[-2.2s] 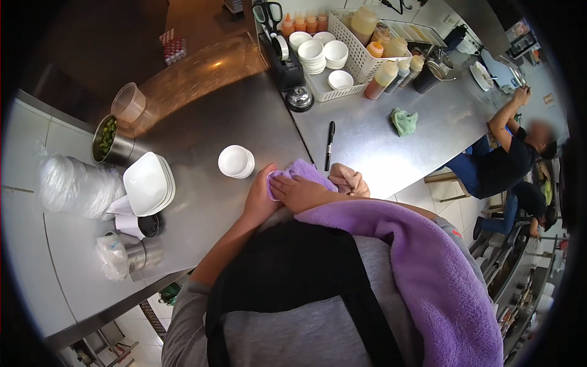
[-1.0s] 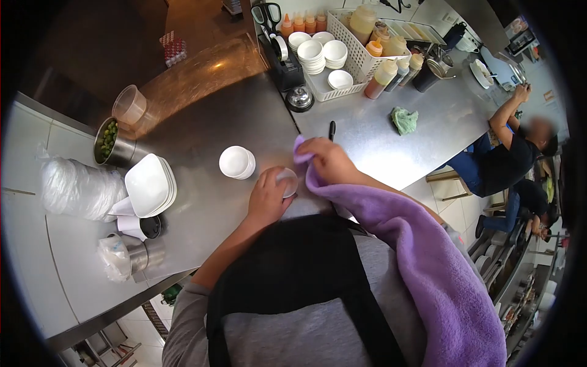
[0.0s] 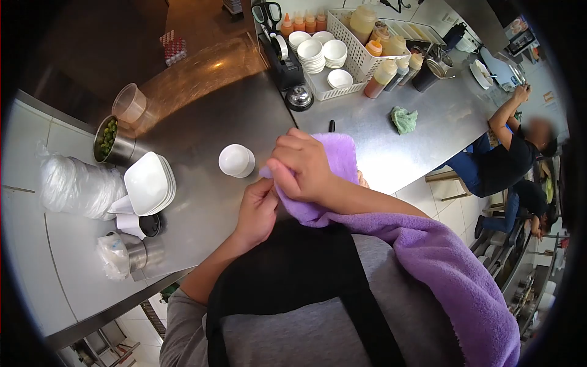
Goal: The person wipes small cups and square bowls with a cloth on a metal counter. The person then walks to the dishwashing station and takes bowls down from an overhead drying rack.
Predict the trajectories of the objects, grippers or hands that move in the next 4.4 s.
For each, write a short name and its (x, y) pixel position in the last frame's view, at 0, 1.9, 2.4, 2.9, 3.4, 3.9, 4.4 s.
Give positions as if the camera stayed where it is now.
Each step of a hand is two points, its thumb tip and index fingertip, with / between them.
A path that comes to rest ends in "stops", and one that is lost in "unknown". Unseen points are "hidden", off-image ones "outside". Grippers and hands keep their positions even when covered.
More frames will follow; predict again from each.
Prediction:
purple towel: (404, 234) (470, 135) (424, 177) (351, 230) (376, 225) (375, 233) (388, 237)
small white cup: hidden (286, 161) (286, 161) (286, 161) (286, 161) (288, 178) (291, 183)
left hand: (276, 178)/(289, 174) (480, 210)/(491, 175) unknown
right hand: (273, 155)/(278, 166) (282, 183)/(284, 171) unknown

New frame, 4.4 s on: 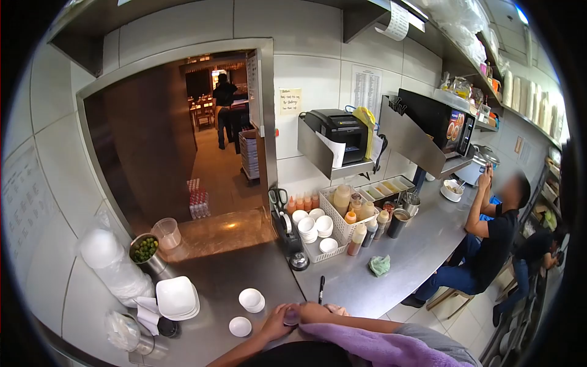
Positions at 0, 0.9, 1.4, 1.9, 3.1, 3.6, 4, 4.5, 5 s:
purple towel: (371, 347) (402, 343) (390, 344) (387, 341) (337, 334) (336, 332) (467, 290) hidden (386, 322)
small white cup: (291, 317) (286, 309) (273, 312) (258, 315) (248, 321) (248, 321) (248, 321) hidden hidden
small white cup: hidden hidden (279, 301) (279, 301) (292, 312) (260, 323) (236, 330) (246, 319) (234, 325)
left hand: (296, 327)/(291, 304) (284, 318)/(287, 314) (286, 306)/(291, 301) (259, 328)/(260, 323) (282, 304)/(293, 299) (284, 322)/(284, 311) (240, 335)/(227, 318) (250, 331)/(236, 308) (250, 331)/(231, 310)
right hand: (301, 320)/(295, 314) (322, 292)/(317, 292) (282, 306)/(282, 301) (300, 282)/(303, 281) (291, 311)/(292, 303) (293, 297)/(289, 302) (469, 263)/(478, 252) (534, 194)/(535, 181) (297, 310)/(299, 304)

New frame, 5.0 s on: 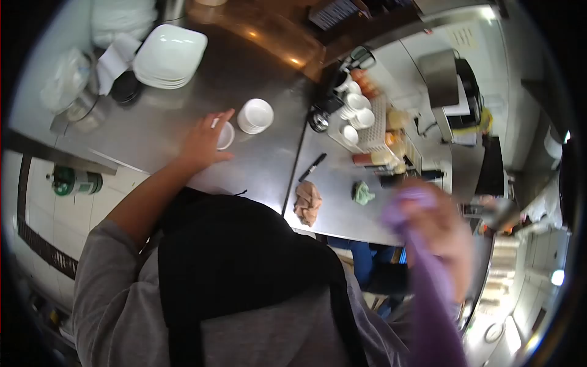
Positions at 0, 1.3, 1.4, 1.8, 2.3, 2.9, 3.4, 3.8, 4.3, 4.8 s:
purple towel: (427, 284) (348, 248) (348, 248) (348, 248) (348, 248) (348, 248) (348, 233) (352, 238) (337, 250) (347, 237)
stack of small white sauce dishes: (255, 117) (353, 125) stops
small white cup: (223, 134) (219, 142) (219, 142) (218, 142) (330, 145) (360, 137) stops
white square bowl: (171, 54) (171, 54) (171, 54) (171, 54) (171, 54) (176, 60) (251, 130) (262, 142) (267, 147) (273, 149)
left hand: (224, 151)/(229, 112) (221, 157)/(225, 127) (222, 157)/(225, 128) (222, 157)/(225, 125) (269, 136)/(288, 90) (165, 50)/(170, 26) (232, 107)/(242, 91) (244, 123)/(253, 105) (252, 126)/(259, 111) (255, 128)/(264, 111)
right hand: (399, 210)/(390, 199) (356, 128)/(350, 126) (353, 128)/(349, 127) (361, 127)/(367, 125) (334, 147)/(337, 138) (361, 140)/(372, 135) (317, 170)/(316, 168) (303, 124)/(306, 123) (279, 158)/(277, 152) (268, 150)/(272, 140)

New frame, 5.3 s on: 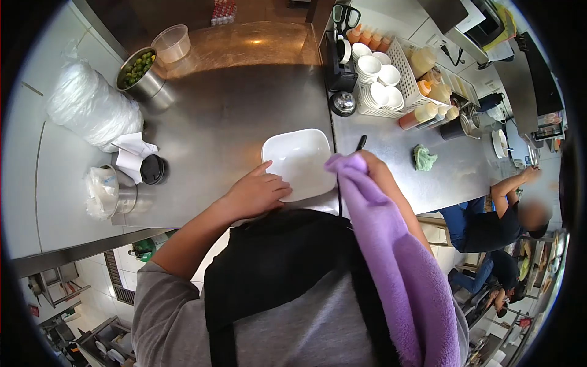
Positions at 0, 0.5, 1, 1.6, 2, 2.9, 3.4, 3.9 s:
purple towel: (394, 257) (394, 260) (400, 250) (440, 246) (400, 262) (409, 280) (385, 246) (380, 248)
white square bowl: (298, 164) (285, 152) (299, 152) (291, 119) (283, 134) (287, 158) (222, 129) (213, 136)
left hand: (282, 207)/(290, 190) (297, 158)/(305, 161) (286, 150)/(302, 144) (233, 119)/(262, 103) (254, 117)/(267, 95) (258, 125)/(263, 104) (194, 131)/(201, 130) (199, 139)/(174, 127)
right hand: (341, 178)/(338, 173) (318, 181)/(317, 150) (306, 121)/(307, 108) (321, 140)/(331, 120) (310, 188)/(305, 143) (332, 134)/(306, 138) (330, 162)/(321, 161) (310, 166)/(310, 146)

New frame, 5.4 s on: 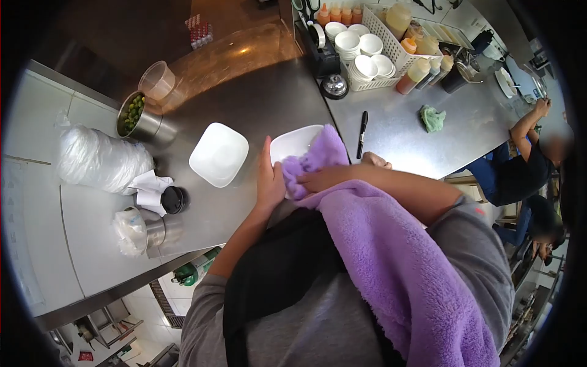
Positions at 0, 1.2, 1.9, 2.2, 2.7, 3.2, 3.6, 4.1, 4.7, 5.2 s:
purple towel: (399, 257) (408, 252) (397, 244) (397, 237) (392, 236) (396, 241) (396, 244) (401, 244) (404, 248) (402, 252)
white square bowl: (301, 158) (310, 157) (308, 102) (288, 94) (263, 99) (267, 137) (278, 138) (271, 143) (216, 162) (214, 153)
left hand: (276, 162)/(268, 138) (301, 201)/(305, 187) (270, 146)/(286, 136) (264, 150)/(278, 134) (239, 138)/(258, 116) (225, 133)/(248, 116) (259, 144)/(249, 109) (230, 153)/(230, 120) (189, 159)/(193, 163) (192, 152)/(181, 153)
right hand: (307, 194)/(299, 176) (373, 142)/(365, 129) (290, 168)/(272, 143) (284, 140)/(264, 117) (296, 97)/(291, 68) (302, 193)/(304, 179) (284, 187)/(273, 130) (303, 115)/(297, 83) (304, 152)/(303, 131) (311, 180)/(300, 153)

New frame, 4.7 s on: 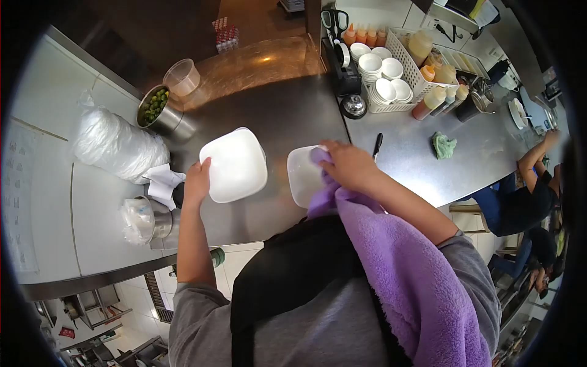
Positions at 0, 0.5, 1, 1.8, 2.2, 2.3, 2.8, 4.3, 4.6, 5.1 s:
purple towel: (404, 266) (401, 272) (406, 273) (394, 272) (398, 280) (396, 278) (389, 270) (396, 269) (403, 270) (408, 265)
white square bowl: (310, 176) (310, 176) (319, 173) (317, 167) (319, 170) (320, 173) (315, 171) (322, 169) (320, 174) (323, 176)
left hand: (208, 158)/(210, 163) (211, 152)/(200, 151) (294, 164)/(293, 148) (293, 157)/(295, 142) (293, 156)/(296, 141) (294, 155)/(298, 141) (284, 149)/(298, 142) (290, 153)/(299, 149) (302, 158)/(305, 149) (301, 152)/(306, 146)
right hand: (320, 167)/(321, 146) (322, 193)/(315, 167) (340, 194)/(326, 176) (312, 205)/(301, 186) (334, 185)/(331, 181) (327, 161)/(323, 156) (302, 171)/(296, 160) (306, 179)/(307, 161) (329, 188)/(329, 178) (326, 184)/(325, 169)

